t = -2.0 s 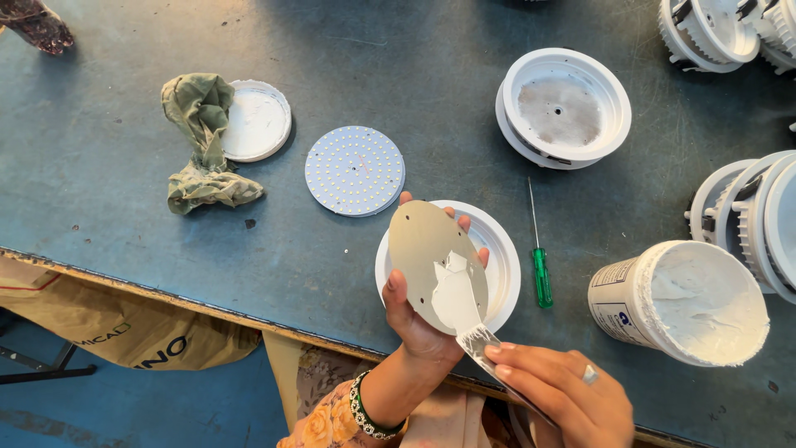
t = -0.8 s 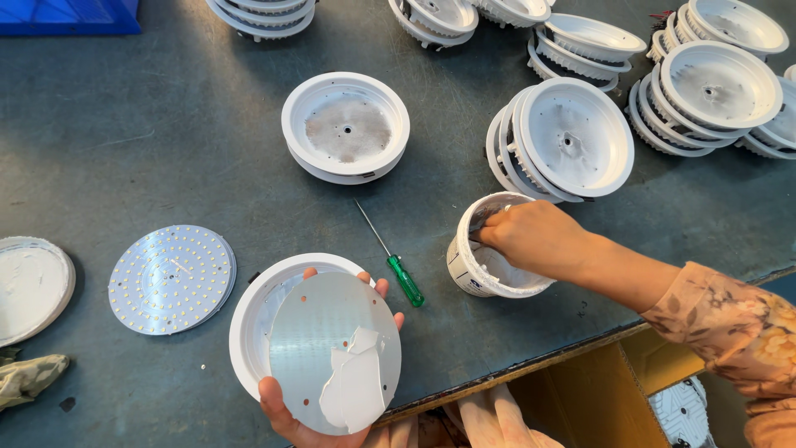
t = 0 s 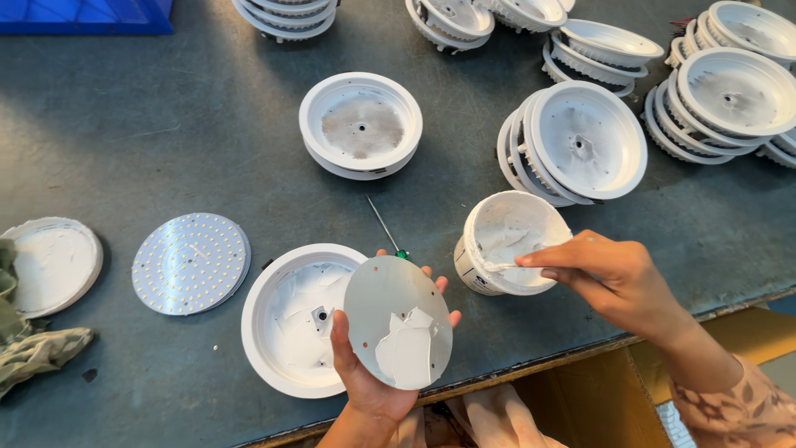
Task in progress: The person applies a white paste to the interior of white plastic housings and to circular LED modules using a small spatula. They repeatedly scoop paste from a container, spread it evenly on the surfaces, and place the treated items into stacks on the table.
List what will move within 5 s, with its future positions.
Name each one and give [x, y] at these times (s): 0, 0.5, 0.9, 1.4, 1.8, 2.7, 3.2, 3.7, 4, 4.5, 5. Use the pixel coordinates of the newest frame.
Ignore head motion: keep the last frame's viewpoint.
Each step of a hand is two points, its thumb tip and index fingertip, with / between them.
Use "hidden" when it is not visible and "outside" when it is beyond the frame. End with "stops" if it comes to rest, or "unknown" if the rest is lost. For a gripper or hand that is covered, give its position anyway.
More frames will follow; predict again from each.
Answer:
small metal spatula: [510, 265] [476, 293] [382, 362] [374, 367] [386, 375] [322, 324] [324, 295] [312, 305] [300, 326] [293, 353] [294, 382]
round LED module plate: [398, 322] [393, 324] [347, 349] [322, 340] [308, 334] [310, 365] [283, 369] [275, 374] [277, 376] [280, 364] [278, 360]
left hand: [333, 313]/[384, 259] [317, 311]/[379, 257] [274, 324]/[354, 277] [246, 324]/[307, 273] [228, 330]/[291, 266] [273, 421]/[293, 280] [232, 431]/[266, 281] [228, 444]/[260, 286] outside/[259, 285] [252, 420]/[245, 287] [244, 427]/[236, 291]
right hand: [555, 276]/[531, 259] [508, 290]/[493, 275] [422, 378]/[394, 370] [413, 375]/[387, 371] [422, 376]/[401, 372] [337, 334]/[317, 315] [346, 301]/[334, 284] [336, 308]/[320, 292] [311, 329]/[298, 313] [305, 357]/[292, 337] [311, 386]/[292, 373]

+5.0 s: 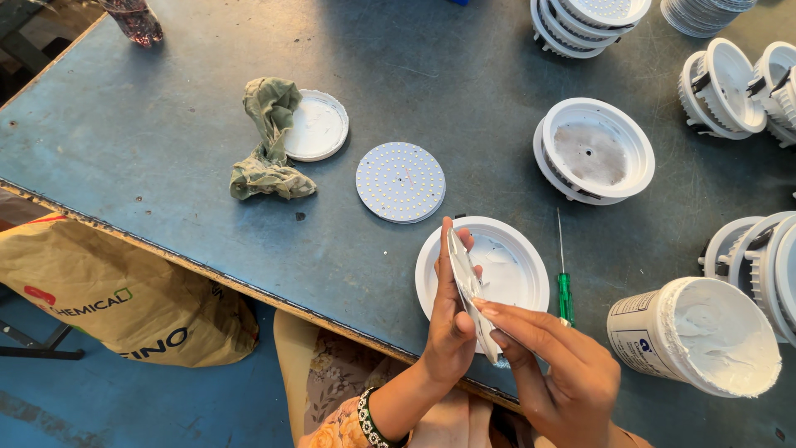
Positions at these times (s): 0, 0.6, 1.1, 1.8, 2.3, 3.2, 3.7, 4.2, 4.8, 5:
small metal spatula: [488, 319] [504, 303] [506, 312] [504, 361] [531, 316] [473, 346] [469, 336] [452, 331] [443, 318] [436, 325]
round LED module plate: [471, 295] [466, 298] [462, 302] [438, 285] [470, 269] [462, 280] [453, 278] [446, 282] stops
left hand: [453, 324]/[446, 225] [427, 312]/[457, 225] [420, 319]/[458, 224] [375, 286]/[433, 214] [417, 258]/[488, 205] [430, 299]/[456, 205] [428, 302]/[436, 204] [413, 303]/[430, 209] [404, 297]/[425, 206] [401, 292]/[427, 207]
right hand: [494, 331]/[496, 310] [533, 332]/[528, 308] [532, 345]/[529, 325] [539, 385]/[530, 357] [556, 339]/[559, 319] [497, 361]/[499, 346] [491, 357]/[491, 337] [475, 353]/[475, 335] [473, 345]/[469, 326] [461, 369]/[456, 342]

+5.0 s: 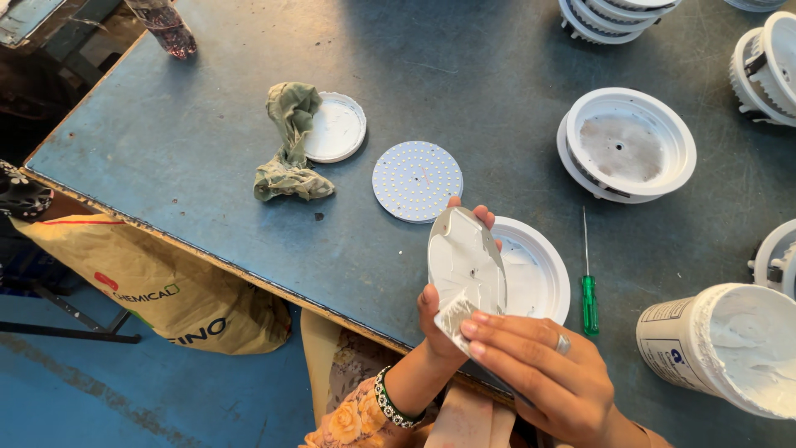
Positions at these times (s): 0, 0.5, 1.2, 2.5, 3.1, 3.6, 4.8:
small metal spatula: [459, 321] [468, 302] [500, 337] [549, 241] [514, 259] [521, 295] [580, 304]
round LED module plate: [466, 276] [465, 277] [463, 266] [504, 281] [477, 275] [472, 276] [503, 274]
left hand: [424, 287]/[453, 200] [422, 284]/[455, 204] [412, 267]/[450, 197] [464, 303]/[507, 213] [415, 238]/[495, 208] [410, 238]/[486, 207] [450, 266]/[498, 199]
right hand: [485, 367]/[479, 339] [511, 326]/[492, 309] [526, 359]/[524, 340] [558, 260]/[561, 237] [540, 288]/[528, 270] [545, 324]/[535, 308] [617, 341]/[616, 318]

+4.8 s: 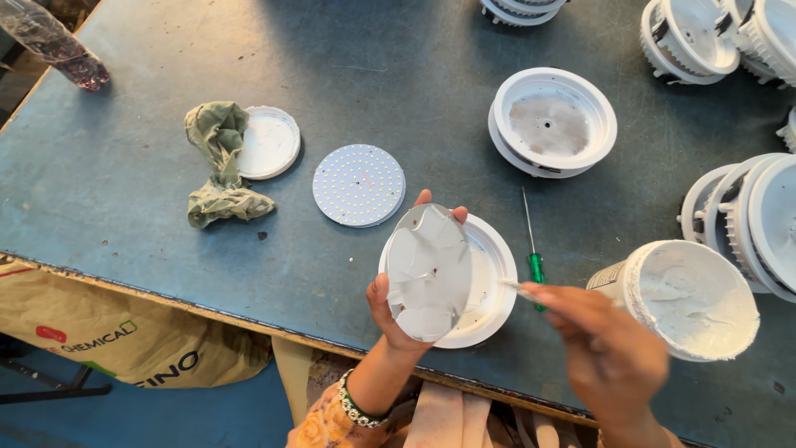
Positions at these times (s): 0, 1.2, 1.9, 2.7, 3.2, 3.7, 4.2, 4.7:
small metal spatula: [515, 286] [533, 332] [533, 324] [550, 331] [555, 300] [553, 295] [547, 308] [554, 314]
round LED module plate: [428, 273] [445, 270] [423, 129] [436, 32] stops
white round plastic housing: [470, 279] [470, 279] [427, 119] [435, 33] stops
crumpled green cloth rag: [221, 167] [221, 167] [221, 167] [221, 167] [143, 176] [1, 191] [277, 303] [399, 250]
left hand: [373, 275]/[424, 195] [345, 227]/[374, 221] [379, 105]/[368, 140] [284, 93]/[254, 52] [127, 189]/[138, 186] outside/[5, 196] [259, 286]/[261, 269] [381, 280]/[382, 255]
right hand: [554, 316]/[548, 295] [557, 325]/[546, 317] [554, 314]/[540, 305] [571, 320]/[558, 312] [571, 286]/[556, 280] [570, 281]/[554, 280] [569, 299]/[552, 300] [576, 307]/[562, 306]

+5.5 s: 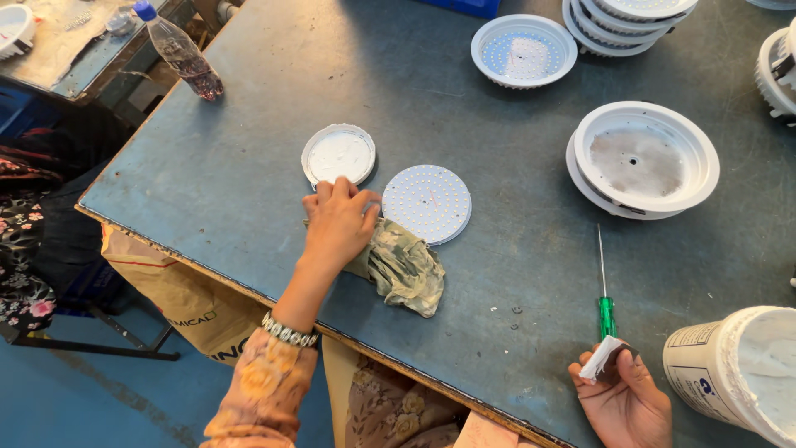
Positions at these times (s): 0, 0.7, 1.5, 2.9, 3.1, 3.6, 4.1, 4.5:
small metal spatula: [606, 360] [610, 350] [608, 368] [641, 376] [631, 376] [622, 364] [612, 346] [653, 390]
white round plastic housing: [645, 157] [645, 157] [645, 157] [645, 157] [645, 157] [645, 157] [647, 163] [551, 240]
crumpled green cloth rag: [396, 261] [399, 258] [397, 269] [425, 309] [336, 268] [359, 289] stops
left hand: [378, 208]/[378, 200] [383, 162]/[373, 150] [381, 279]/[387, 270] [399, 323]/[406, 295] [319, 274]/[327, 262] [416, 264]/[392, 237] [614, 193]/[621, 194] [503, 297]/[527, 291]
right hand: [632, 354]/[616, 345] [637, 347]/[624, 339] [637, 368]/[624, 358] [665, 374]/[653, 373] [657, 374]/[644, 372] [655, 362]/[641, 353] [652, 359]/[643, 357] [691, 392]/[682, 377]

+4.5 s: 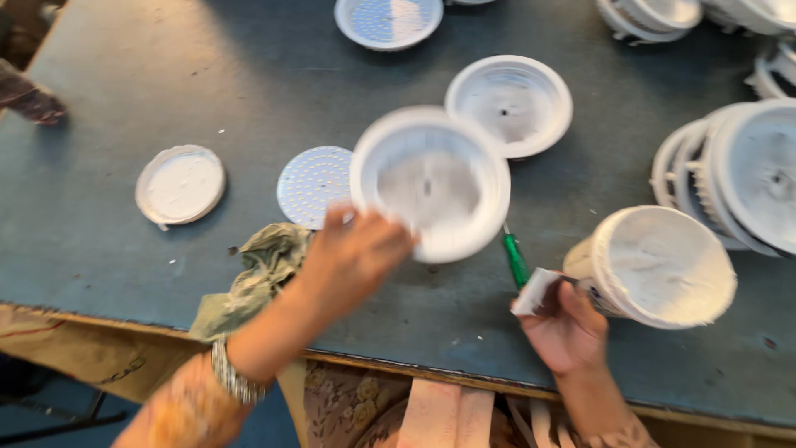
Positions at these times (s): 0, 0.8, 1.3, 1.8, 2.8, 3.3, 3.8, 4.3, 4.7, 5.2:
small metal spatula: [542, 294] [408, 248] [407, 254] [393, 279] [449, 272] [523, 291] [679, 230] [622, 249] [642, 242] [673, 232]
white round plastic housing: [429, 184] [416, 283] [408, 280] [411, 280] [420, 280] [435, 276] [420, 284] stops
left hand: [392, 249]/[412, 237] [381, 261]/[385, 239] [371, 257]/[379, 240] [369, 258]/[378, 242] [376, 258]/[385, 241] [381, 255]/[387, 238] [367, 264]/[372, 246] [367, 265]/[370, 247] [364, 266]/[367, 248] [364, 260]/[368, 241]
right hand: [570, 286]/[560, 276] [433, 267]/[405, 245] [428, 277]/[403, 256] [411, 305]/[386, 284] [474, 298]/[447, 281] [579, 315]/[547, 292] [716, 262]/[704, 233] [658, 267]/[625, 255] [675, 264]/[659, 237] [756, 253]/[725, 229]

